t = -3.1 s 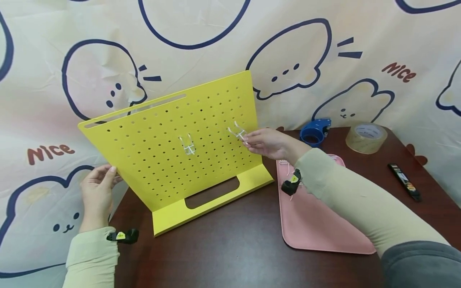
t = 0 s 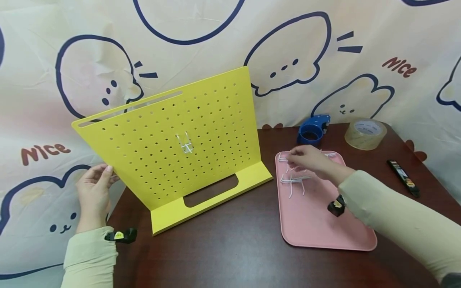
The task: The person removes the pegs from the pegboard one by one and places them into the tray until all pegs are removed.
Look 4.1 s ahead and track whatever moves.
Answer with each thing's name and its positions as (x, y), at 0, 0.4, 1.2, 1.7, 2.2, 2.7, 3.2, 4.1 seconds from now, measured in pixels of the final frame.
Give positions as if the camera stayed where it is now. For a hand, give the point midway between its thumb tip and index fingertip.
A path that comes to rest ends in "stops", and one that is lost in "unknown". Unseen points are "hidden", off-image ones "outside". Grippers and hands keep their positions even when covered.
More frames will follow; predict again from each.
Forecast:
white pegboard hook: (186, 144) (186, 144) (185, 145) (185, 144) (217, 138) (252, 134) (294, 147) (312, 172)
right hand: (281, 159) (233, 147) (183, 148) (185, 153) (216, 150) (250, 147) (292, 158) (311, 184)

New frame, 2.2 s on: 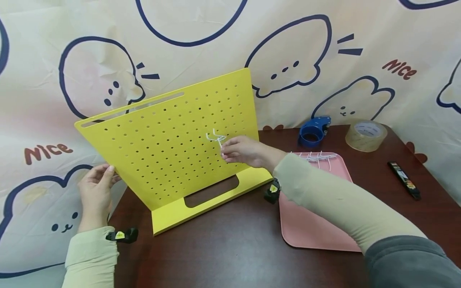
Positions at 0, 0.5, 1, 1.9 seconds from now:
white pegboard hook: (218, 139) (252, 135) (294, 148) (312, 173)
right hand: (217, 151) (251, 148) (293, 159) (312, 186)

